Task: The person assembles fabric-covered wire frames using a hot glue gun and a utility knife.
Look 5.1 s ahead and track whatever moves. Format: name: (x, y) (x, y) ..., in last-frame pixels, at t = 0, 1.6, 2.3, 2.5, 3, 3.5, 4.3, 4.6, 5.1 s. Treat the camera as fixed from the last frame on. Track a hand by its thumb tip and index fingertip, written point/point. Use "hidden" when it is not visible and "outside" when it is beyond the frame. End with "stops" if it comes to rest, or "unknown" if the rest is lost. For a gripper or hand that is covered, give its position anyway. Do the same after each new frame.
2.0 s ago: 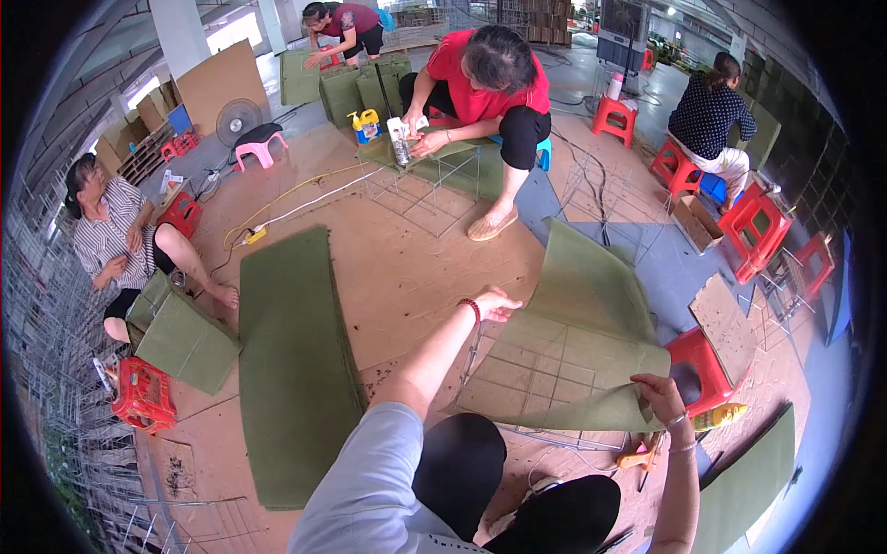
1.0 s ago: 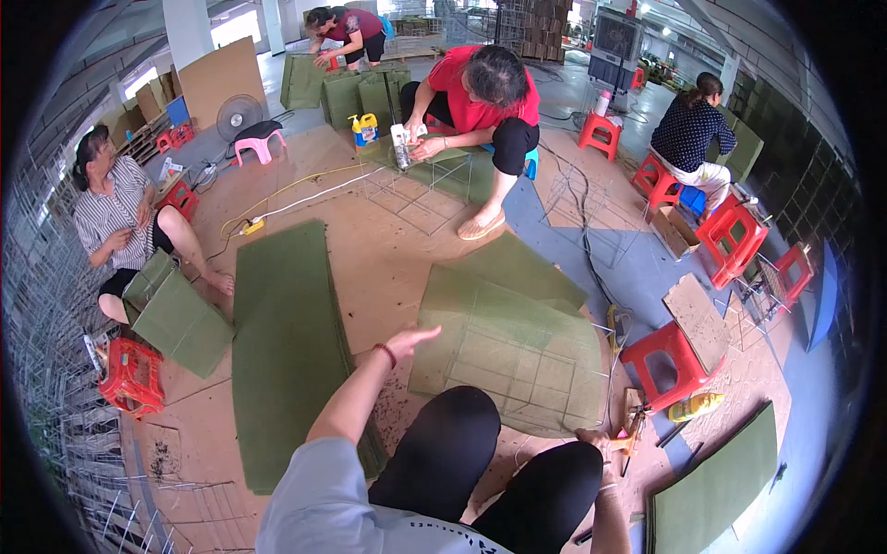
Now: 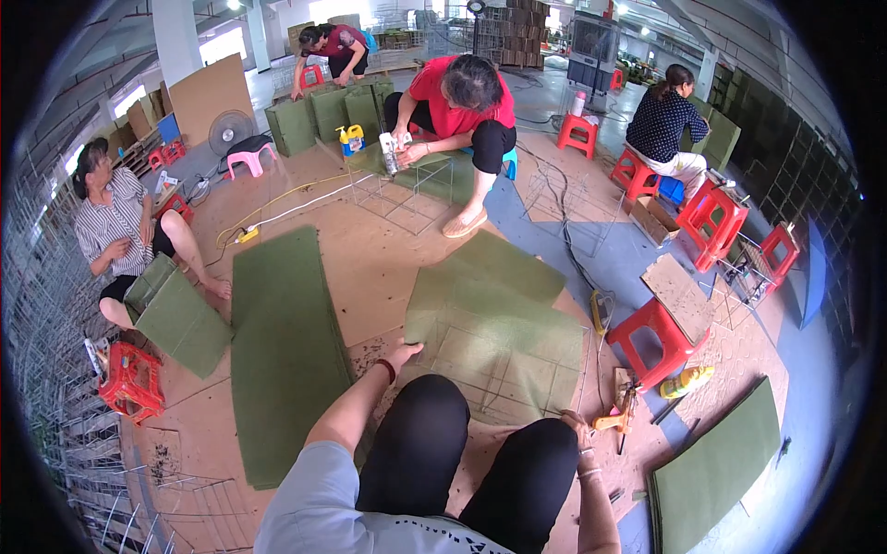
green mesh fabric sheet: (493, 346) (518, 295) (518, 347) stops
left hand: (426, 344)/(426, 339) (436, 272)/(438, 268) (434, 332)/(434, 329) (426, 344)/(427, 340) (426, 343)/(427, 339) (421, 344)/(417, 348) (417, 358)/(416, 357) (418, 356)/(417, 356) (450, 335)/(444, 310)
right hand: (559, 425)/(561, 422) (601, 317)/(598, 319) (587, 408)/(583, 410) (581, 408)/(580, 407) (588, 391)/(589, 389) (596, 402)/(594, 407) (591, 411)/(593, 410) (592, 410)/(594, 409) (584, 417)/(588, 416)

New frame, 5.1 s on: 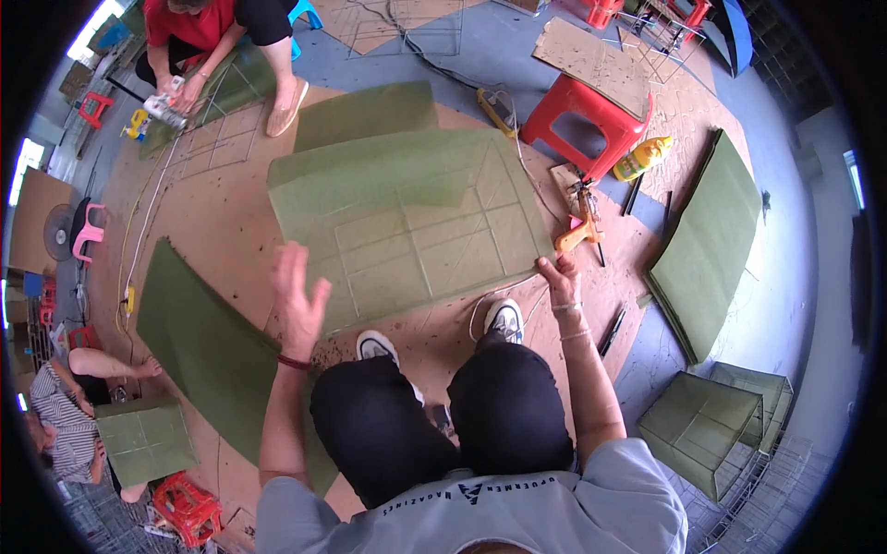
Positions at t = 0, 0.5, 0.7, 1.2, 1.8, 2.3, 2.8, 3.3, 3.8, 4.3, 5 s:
left hand: (316, 279)/(290, 256) (353, 310)/(351, 280) (333, 304)/(334, 283) (278, 209)/(280, 210) (269, 157)/(293, 162) (305, 179)/(307, 183) (270, 222)/(284, 232) (309, 290)/(308, 293) (313, 310)/(308, 309) stops
right hand: (540, 260)/(544, 256) (538, 271)/(544, 264) (543, 275)/(546, 265) (502, 161)/(499, 158) (483, 108)/(473, 101) (486, 124)/(479, 126) (550, 208)/(542, 208) (541, 247)/(542, 250) (540, 238)/(536, 244) (539, 231)/(538, 230) (540, 233)/(537, 236)

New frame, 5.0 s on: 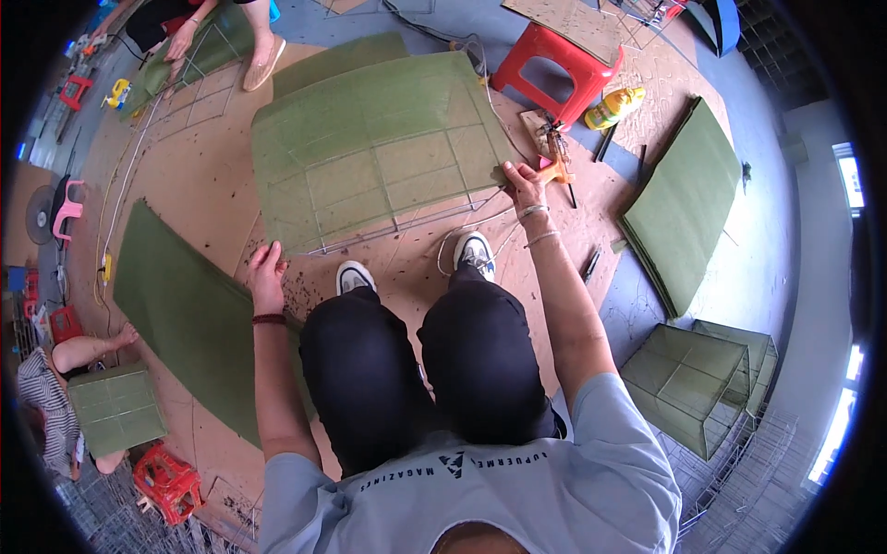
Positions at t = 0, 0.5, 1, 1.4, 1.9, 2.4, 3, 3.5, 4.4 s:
green mesh fabric sheet: (374, 145) (374, 144) (372, 141) (375, 138) (389, 141) (387, 139) (396, 137) (366, 151) (403, 135)
left hand: (276, 243)/(274, 245) (272, 244)/(269, 246) (268, 244)/(262, 241) (455, 195)/(451, 151) (466, 210)/(476, 167) unknown
right hand: (508, 164)/(505, 168) (508, 173)/(509, 174) (506, 175)/(509, 175) (505, 178)/(507, 178) (510, 186)/(506, 186) (509, 190)/(508, 189) (530, 179)/(513, 184) (516, 182)/(513, 181) (530, 208)/(532, 216)

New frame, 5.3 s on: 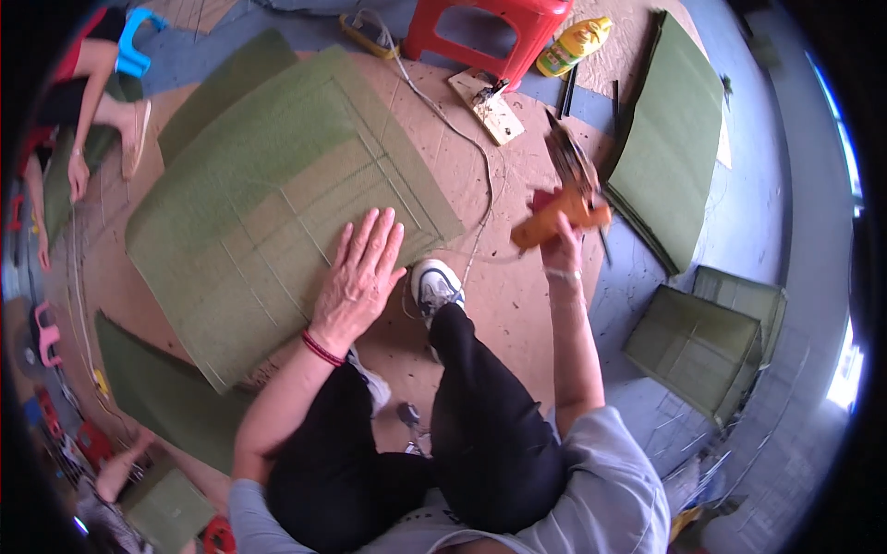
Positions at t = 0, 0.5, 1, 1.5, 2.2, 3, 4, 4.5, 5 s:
green mesh fabric sheet: (284, 208) (284, 221) (274, 235) (277, 236) (279, 234) stops
orange hot glue gun: (571, 197) (516, 313) (482, 319) (482, 313) (474, 321) (493, 312) (514, 299) (522, 296) (526, 295)
left hand: (395, 271)/(398, 223) (387, 263)/(396, 225) (367, 253)/(383, 220) stops
right hand: (560, 216)/(560, 191) (515, 346)/(509, 303) (491, 354)/(487, 318) (490, 351)/(487, 311) (481, 353)/(488, 322) (497, 346)/(497, 309) (516, 332)/(513, 302) (523, 329)/(522, 298) (523, 328)/(524, 296)

